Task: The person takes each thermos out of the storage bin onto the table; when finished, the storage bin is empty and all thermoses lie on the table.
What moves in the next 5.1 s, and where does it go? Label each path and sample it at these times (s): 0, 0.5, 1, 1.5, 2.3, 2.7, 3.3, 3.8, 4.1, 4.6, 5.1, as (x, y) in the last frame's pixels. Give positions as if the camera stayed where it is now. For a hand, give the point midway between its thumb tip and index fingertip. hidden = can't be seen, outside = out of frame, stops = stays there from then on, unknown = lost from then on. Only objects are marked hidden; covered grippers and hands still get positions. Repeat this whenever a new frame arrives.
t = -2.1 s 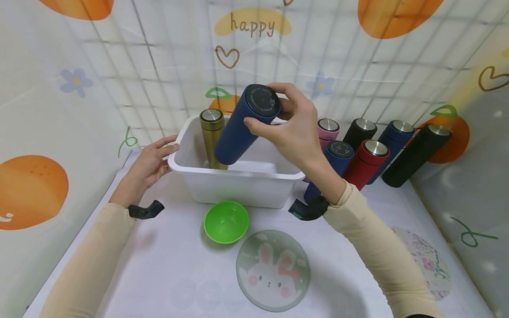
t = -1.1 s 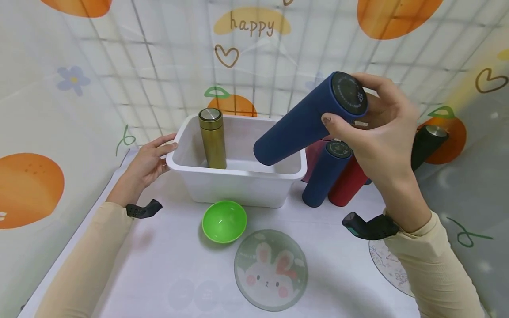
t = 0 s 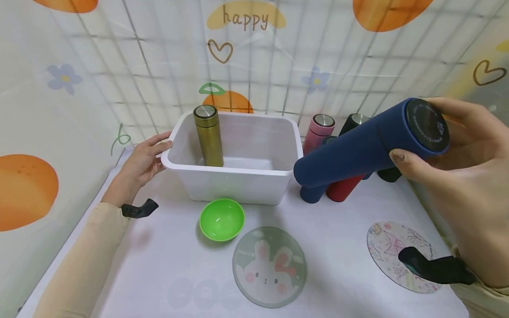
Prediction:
blue thermos with black top: hidden hidden (386, 185) (384, 192) (399, 184) (400, 175) (393, 170) (390, 168) stops
right hand: (408, 134) (405, 157) (402, 175) (403, 179) (421, 167) (419, 160) (410, 151) (403, 148) (405, 148) (405, 150) (403, 152)

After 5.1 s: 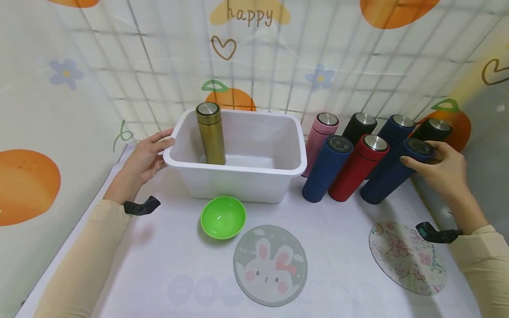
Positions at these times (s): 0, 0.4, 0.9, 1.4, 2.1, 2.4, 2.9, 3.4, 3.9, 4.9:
right hand: (408, 152) (420, 146) (436, 136) (424, 121) (374, 107) (357, 101) (325, 97) (297, 95) (281, 93) (250, 96)

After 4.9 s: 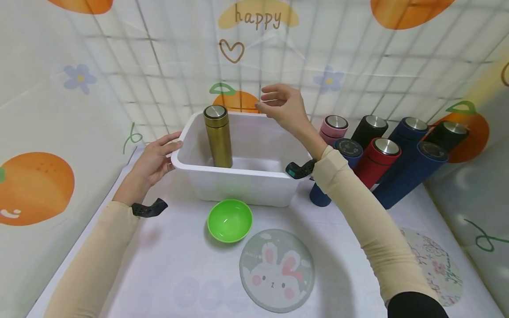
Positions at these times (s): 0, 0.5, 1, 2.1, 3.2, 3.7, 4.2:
gold thermos: (219, 137) (219, 137) (219, 137) (220, 138) (224, 138) (224, 125) (231, 113)
right hand: (258, 99) (240, 102) (225, 105) (214, 119) (216, 119) (218, 103) (228, 88)

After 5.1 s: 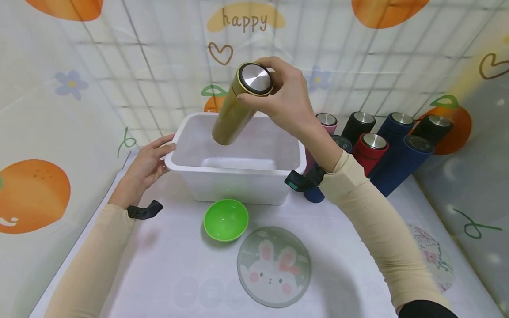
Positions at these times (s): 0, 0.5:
gold thermos: (239, 105) (258, 109)
right hand: (244, 84) (266, 89)

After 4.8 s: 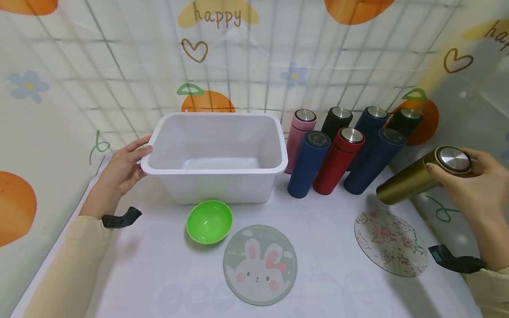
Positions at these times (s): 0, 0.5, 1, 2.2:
gold thermos: (421, 175) (415, 169) (410, 164) (406, 163)
right hand: (440, 159) (434, 148) (425, 142) (412, 139)

